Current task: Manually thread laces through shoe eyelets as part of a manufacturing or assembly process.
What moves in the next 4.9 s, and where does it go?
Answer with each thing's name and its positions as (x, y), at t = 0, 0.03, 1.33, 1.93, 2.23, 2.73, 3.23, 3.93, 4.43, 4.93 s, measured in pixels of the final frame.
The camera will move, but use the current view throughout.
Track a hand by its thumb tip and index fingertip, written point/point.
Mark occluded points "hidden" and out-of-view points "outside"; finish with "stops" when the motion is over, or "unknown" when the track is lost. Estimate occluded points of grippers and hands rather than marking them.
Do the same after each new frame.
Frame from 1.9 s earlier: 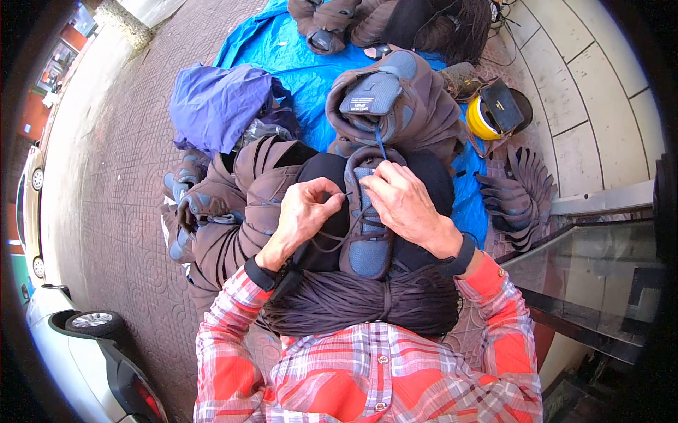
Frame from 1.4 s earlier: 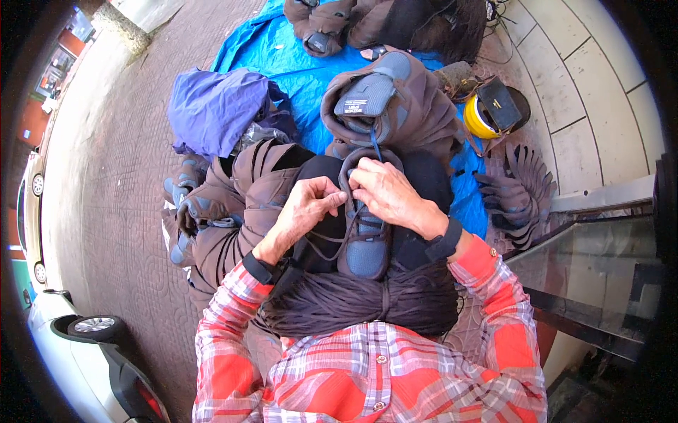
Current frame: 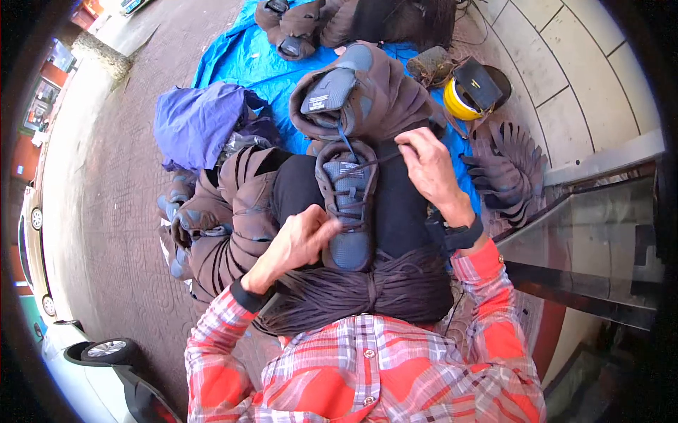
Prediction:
dark brown shoelace: (355, 185) (354, 185) (322, 245) (325, 238) (332, 215) (329, 242) (332, 225) (331, 221) (338, 202) (364, 205)
left hand: (329, 219)/(321, 220) (332, 231)/(323, 232) (152, 204)/(153, 198) (323, 223)/(321, 221) (330, 221)/(323, 219) (330, 225)/(325, 229) (328, 220)/(324, 223) (322, 224)/(320, 219) (323, 224)/(322, 238) (321, 234)/(322, 225)
right hand: (399, 148)/(397, 142) (405, 145)/(403, 140) (298, 327)/(294, 314) (345, 229)/(344, 222) (348, 224)/(345, 207) (348, 222)/(337, 220) (338, 212)/(344, 215) (351, 198)/(349, 193) (374, 144)/(360, 139) (531, 147)/(526, 145)

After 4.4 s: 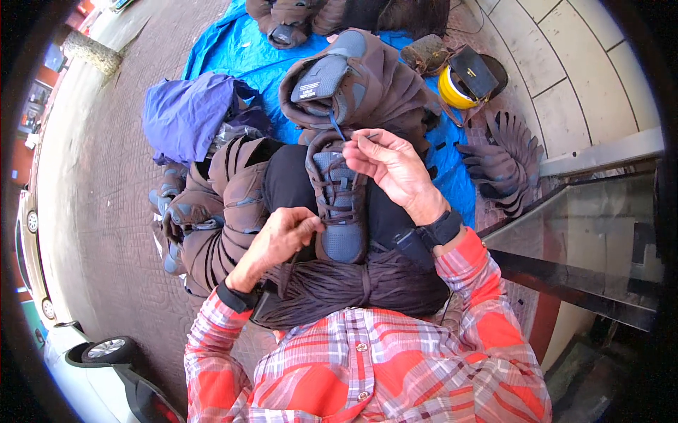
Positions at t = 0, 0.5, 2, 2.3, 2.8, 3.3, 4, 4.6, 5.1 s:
dark brown shoelace: (334, 196) (360, 198) (349, 204) (352, 209) (352, 201) (332, 198) (286, 191) (323, 204) (330, 203)
left hand: (318, 219)/(318, 233) (316, 228)/(318, 220) (327, 217)/(332, 203) (341, 213)/(350, 205) (343, 202)/(348, 199) (287, 193)/(287, 190) (62, 196)/(65, 180) (311, 200)/(313, 196) (312, 194)/(307, 190)
right hand: (371, 137)/(357, 131) (531, 141)/(526, 139) (368, 200)/(370, 198) (365, 202)/(368, 200) (367, 205)/(365, 188) (363, 214)/(371, 206) (351, 183)/(348, 175) (343, 180)/(340, 171) (336, 183)/(328, 181)

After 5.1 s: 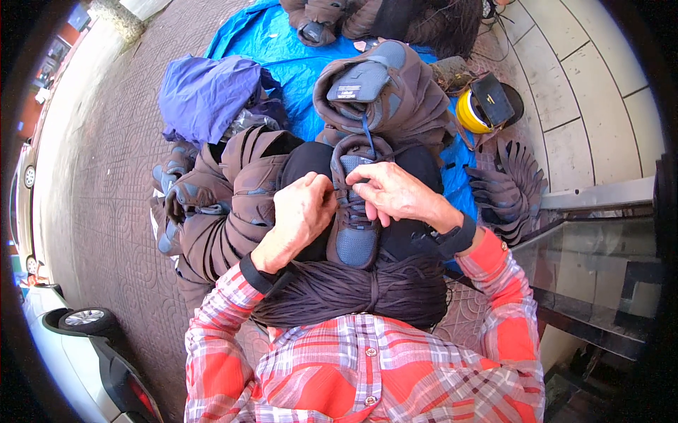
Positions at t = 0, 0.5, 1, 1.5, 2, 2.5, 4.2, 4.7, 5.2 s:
brown and blue shoe upper: (355, 203) (356, 204) (359, 200) (359, 204) (359, 204) (363, 204) (358, 203) (365, 199) (368, 202)
dark brown shoelace: (347, 206) (347, 203) (357, 182) (352, 193) (370, 181) (424, 179) (362, 188) (369, 178) (404, 178)
left hand: (332, 194)/(327, 190) (337, 197)/(334, 195) (337, 205)/(332, 197) (321, 185)/(321, 206) (332, 219)/(332, 211) (373, 191)/(384, 177) (356, 194)/(354, 191) (358, 192)/(366, 157) (334, 187)/(357, 150)
right hand: (360, 188)/(350, 185) (359, 183)/(352, 187) (383, 132)/(386, 133) (386, 132)/(374, 127) (508, 126)/(502, 121) (593, 166)/(588, 158) (366, 198)/(371, 194) (373, 190)/(372, 184) (496, 150)/(481, 151)

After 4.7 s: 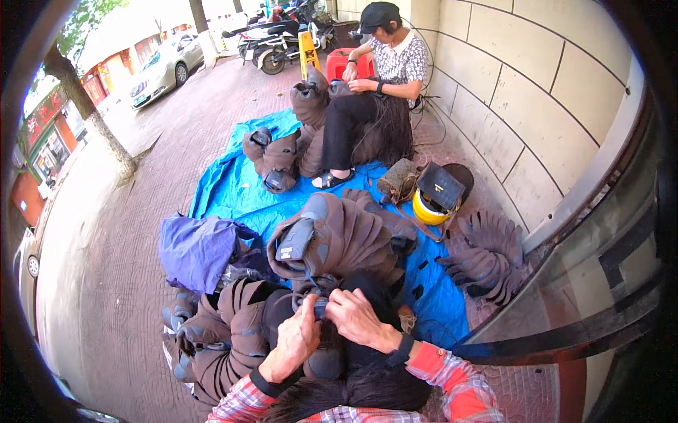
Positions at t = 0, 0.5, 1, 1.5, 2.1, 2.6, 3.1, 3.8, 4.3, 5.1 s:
brown and blue shoe upper: (323, 328) (318, 332) (323, 331) (323, 325) (325, 329) (320, 331) (319, 332) (319, 332) (324, 330) (304, 347)
dark brown shoelace: (323, 312) (343, 307) (359, 311) (339, 319) (333, 325) (322, 323) (321, 320) (294, 314) (338, 291) (303, 296)
left hand: (317, 323)/(314, 298) (293, 325)/(299, 297) (328, 319)/(326, 311) (334, 350)/(340, 344) (325, 312)/(329, 308) (311, 297)/(308, 294) (303, 302)/(304, 301) (191, 257)/(202, 266) (327, 301)/(316, 298) (299, 255)/(306, 254)
right hand: (330, 320)/(328, 315) (414, 256)/(403, 263) (459, 248)/(458, 243) (352, 313)/(351, 309) (342, 319)/(344, 317) (335, 331)/(342, 325) (347, 318)/(352, 313) (343, 310)/(339, 302) (349, 245)/(349, 245) (287, 248)/(289, 240)

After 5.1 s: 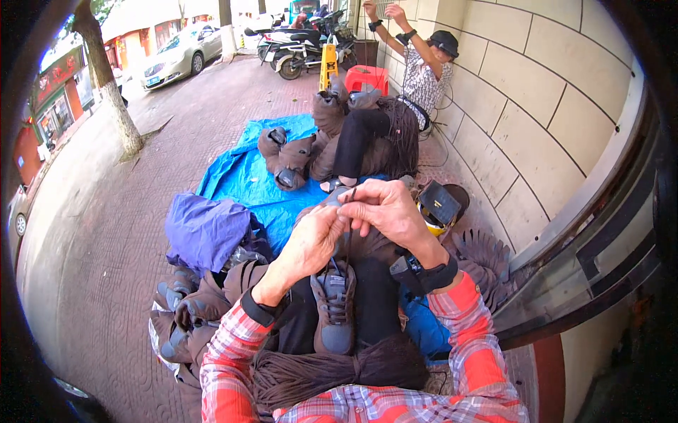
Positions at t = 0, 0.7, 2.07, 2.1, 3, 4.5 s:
dark brown shoelace: (344, 254) (336, 254) (338, 268) (337, 267) (356, 268) (347, 257)
left hand: (345, 218)/(348, 221) (346, 282)/(342, 273) (335, 262)/(337, 261) (333, 258)/(335, 261) (352, 276)/(353, 267) (340, 253)/(344, 256)
right hand: (343, 207)/(342, 203) (352, 198)/(357, 197) (359, 248)/(356, 252) (358, 253)/(355, 256) (361, 234)/(360, 243) (368, 252)/(365, 257)

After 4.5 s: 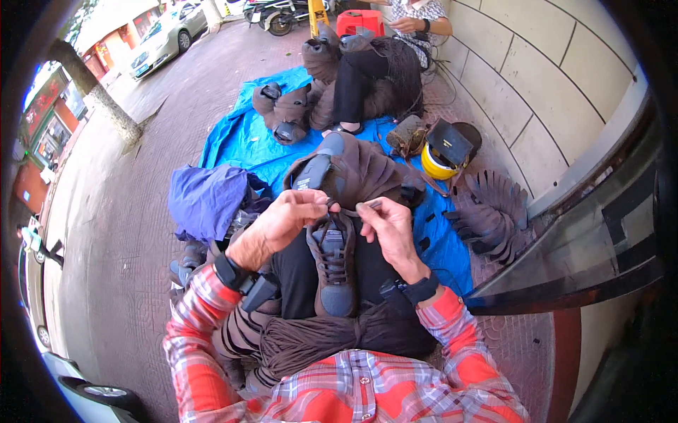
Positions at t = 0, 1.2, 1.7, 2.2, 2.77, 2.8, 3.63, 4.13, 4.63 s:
dark brown shoelace: (337, 214) (332, 236) (337, 237) (330, 238) (330, 240) (330, 239) (326, 231) (323, 255) (323, 255)
left hand: (327, 210)/(332, 213) (343, 226)/(347, 224) (350, 227)/(343, 226) (333, 228)/(330, 228) (335, 225)/(330, 222) (336, 225)/(331, 223) (307, 220)/(313, 205) (325, 229)/(322, 223) (324, 245)/(331, 227)
right hand: (360, 205)/(359, 211) (342, 207)/(346, 214) (347, 205)/(346, 211) (332, 237)/(330, 207) (341, 231)/(337, 214) (342, 231)/(338, 213) (333, 232)/(330, 217) (346, 226)/(346, 214) (351, 234)/(343, 225)

